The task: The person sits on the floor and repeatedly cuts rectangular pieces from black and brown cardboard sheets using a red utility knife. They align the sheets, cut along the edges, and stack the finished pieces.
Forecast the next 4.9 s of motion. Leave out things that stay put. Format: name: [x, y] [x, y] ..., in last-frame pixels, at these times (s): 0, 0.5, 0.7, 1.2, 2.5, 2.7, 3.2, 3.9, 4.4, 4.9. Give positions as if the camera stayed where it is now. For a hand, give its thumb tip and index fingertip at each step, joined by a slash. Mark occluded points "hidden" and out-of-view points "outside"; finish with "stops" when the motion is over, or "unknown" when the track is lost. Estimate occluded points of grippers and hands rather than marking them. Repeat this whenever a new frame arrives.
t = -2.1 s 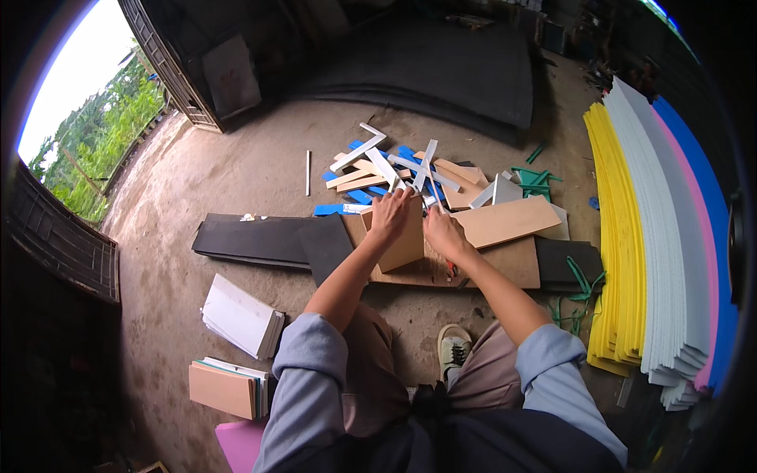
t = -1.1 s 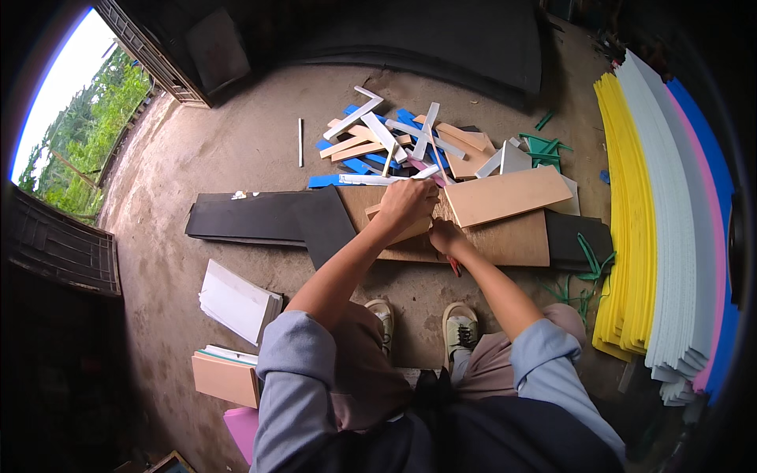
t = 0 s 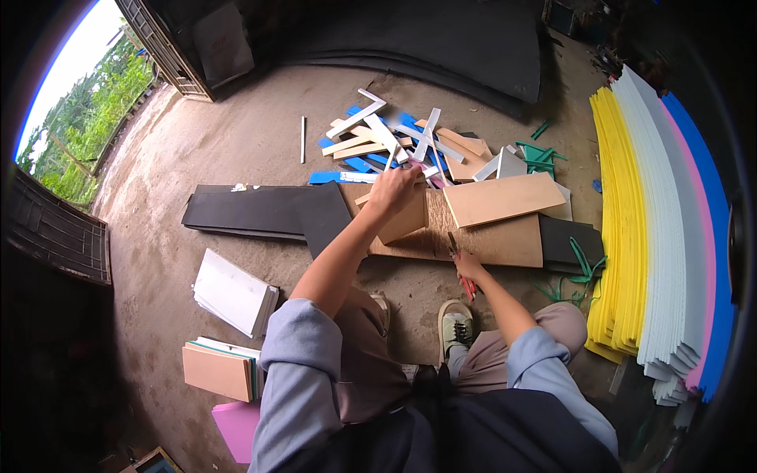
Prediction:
red utility knife: [465, 279] [479, 204] [445, 198] [429, 187] hidden hidden [411, 227] [446, 224] [528, 239] [495, 201]
tan rectangular sheet: [400, 215] [382, 221] [365, 217] [325, 212] [208, 361] [216, 375] stops
long tan sheet: [504, 199] [504, 199] [504, 199] [504, 199] [504, 199] [504, 199] [504, 199] [504, 199] [497, 199] [421, 229]
left hand: [420, 185]/[411, 177] [346, 174]/[342, 176] [329, 176]/[327, 180] [274, 194]/[273, 194] [232, 389]/[228, 389] [248, 393]/[241, 396] [293, 282]/[287, 275] [398, 233]/[398, 227] [457, 209]/[451, 209] [341, 251]/[339, 246]
right hand: [453, 253]/[454, 254] [457, 205]/[459, 203] [432, 206]/[436, 205] [425, 198]/[431, 187] [233, 347]/[229, 340] [249, 349]/[238, 344] [380, 205]/[376, 201] [451, 237]/[457, 228] [528, 255]/[529, 254] [493, 219]/[491, 217]

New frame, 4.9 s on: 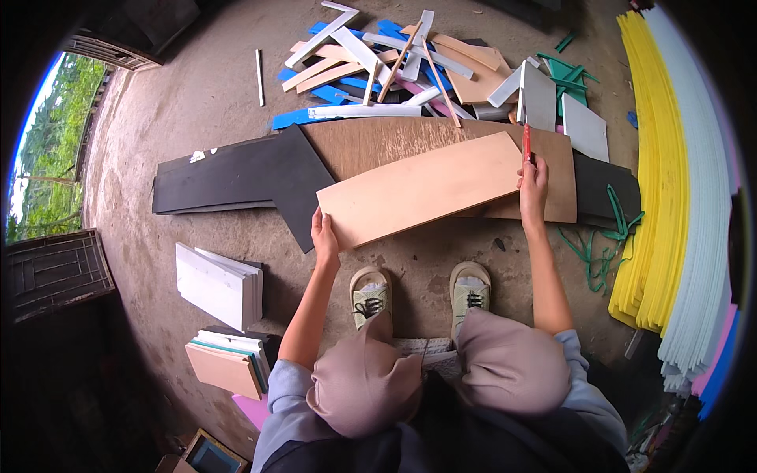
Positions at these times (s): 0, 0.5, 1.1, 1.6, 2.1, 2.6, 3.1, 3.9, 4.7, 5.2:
red utility knife: [526, 142] [415, 166] [487, 148] [459, 156] stops
long tan sheet: [421, 189] [438, 154] stops
black rectangular template sheet: [296, 183] [295, 191] [356, 161] [386, 180] [384, 172] [382, 175] [391, 175] [400, 173] stops
left hand: [323, 213]/[321, 204] [310, 230]/[296, 245] [276, 173]/[281, 167] [327, 197]/[317, 187] [325, 191]/[318, 178] [325, 204]/[321, 188] [337, 210]/[334, 195] [352, 208]/[337, 167] stops
right hand: [519, 162]/[517, 157] [441, 180]/[447, 165] [496, 164]/[504, 148] [457, 172]/[460, 157] [450, 169]/[454, 149] [451, 173]/[458, 156] [464, 171]/[469, 154] [476, 169]/[479, 152] stops

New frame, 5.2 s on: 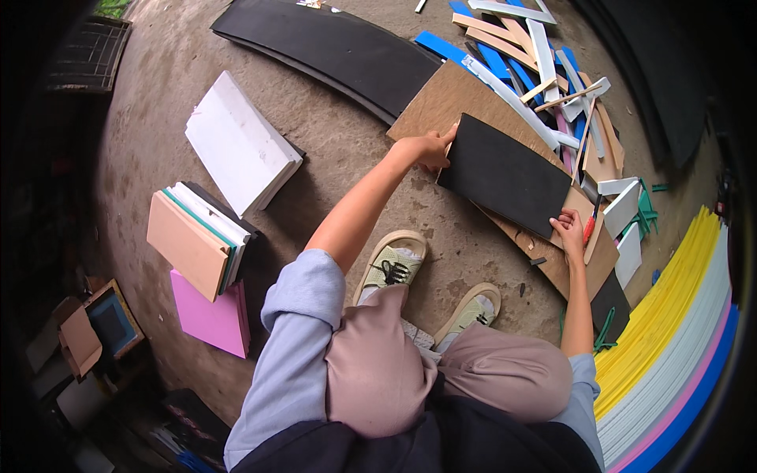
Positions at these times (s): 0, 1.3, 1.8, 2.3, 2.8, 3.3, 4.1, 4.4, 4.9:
red utility knife: [590, 226] [590, 226] [590, 226] [590, 226] [590, 226] [590, 226] [596, 204] [601, 214] [602, 202]
black rectangular template sheet: [504, 176] [505, 173] [479, 155] [476, 156] [480, 156] [480, 155] [491, 155] stops
left hand: [447, 167]/[455, 124] [464, 160]/[454, 139] [421, 134]/[416, 114] [414, 133]/[412, 108] [410, 165]/[420, 126] [409, 166]/[422, 136] [447, 149]/[460, 106] [508, 221]/[538, 177] [509, 213]/[531, 169]
right hand: [552, 220]/[562, 209] [553, 219]/[562, 209] [525, 199]/[537, 189] [521, 200]/[533, 191] [522, 200]/[534, 191] [524, 201]/[536, 190] [549, 210]/[561, 205] [558, 215]/[578, 214] [549, 201]/[558, 199]

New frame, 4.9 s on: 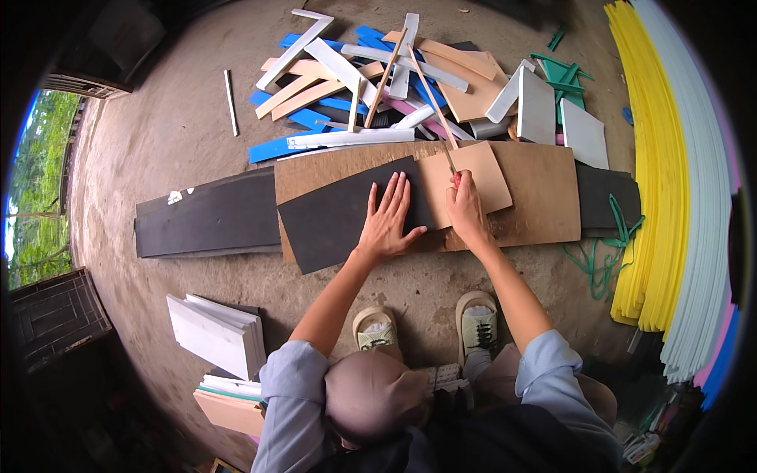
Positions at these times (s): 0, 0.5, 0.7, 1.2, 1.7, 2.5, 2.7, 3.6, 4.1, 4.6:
red utility knife: [455, 177] [425, 185] [432, 192] [456, 276] [437, 185] [463, 278] [489, 252] [450, 184] [511, 240] [512, 318]
long tan sheet: [466, 182] [466, 182] [466, 182] [466, 182] [466, 182] [466, 182] [466, 182] [396, 202] [414, 224] [411, 230]
right hand: [451, 186]/[458, 175] [425, 188]/[432, 185] [428, 187]/[432, 187] [452, 268]/[458, 266] [428, 187]/[435, 184] [452, 265]/[456, 266] [465, 216]/[469, 218] [443, 193]/[448, 191] [462, 191]/[465, 194] [469, 231]/[475, 232]

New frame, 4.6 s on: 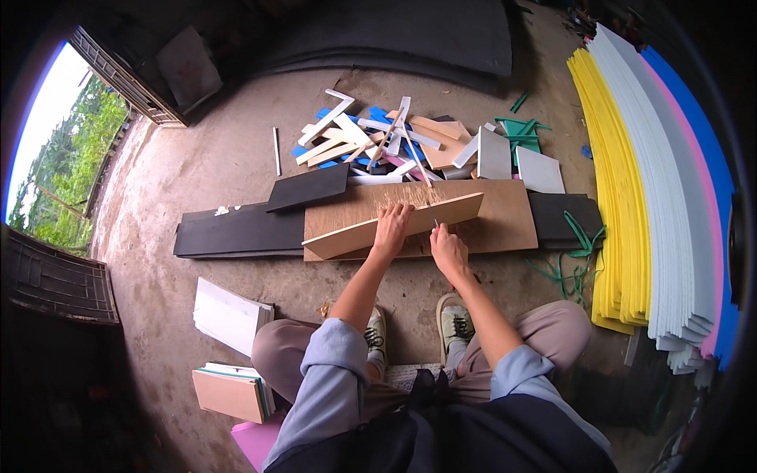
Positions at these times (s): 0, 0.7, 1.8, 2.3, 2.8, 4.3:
red utility knife: [439, 229] [430, 225] [428, 253] [495, 179] [476, 174] [477, 220]
long tan sheet: [394, 227] [395, 227] [392, 226] [392, 167] [403, 203] [366, 202]
left hand: [407, 218]/[411, 208] [411, 220]/[414, 207] [410, 218]/[411, 209] [368, 152]/[361, 141] [401, 161]/[394, 149] [339, 198]/[334, 188]
right hand: [435, 229]/[441, 233] [427, 228]/[435, 232] [433, 252]/[437, 251] [484, 152]/[486, 159] [447, 173]/[453, 150] [452, 204]/[454, 206]

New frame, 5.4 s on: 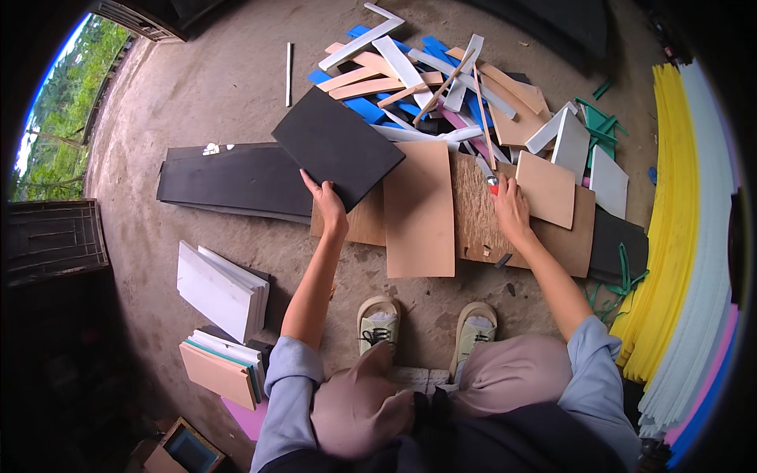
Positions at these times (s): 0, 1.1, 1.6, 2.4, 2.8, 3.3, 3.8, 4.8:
red utility knife: [491, 181] [503, 203] [503, 203] [503, 203] [503, 203] [503, 203] [490, 184] [446, 204]
black rectangular template sheet: [338, 148] [392, 203] stops
left hand: [332, 182]/[304, 170] [387, 239]/[349, 211] [389, 241]/[352, 210] [390, 245]/[352, 212] [391, 247]/[352, 214] [392, 247]/[352, 215] [407, 238]/[391, 180] [421, 239]/[408, 177]
right hand: [493, 197]/[503, 176] [434, 203]/[435, 184] [432, 196]/[433, 186] [433, 194]/[432, 188] [433, 195]/[432, 189] [433, 195]/[431, 188] [488, 198]/[498, 178] [424, 154]/[431, 154]

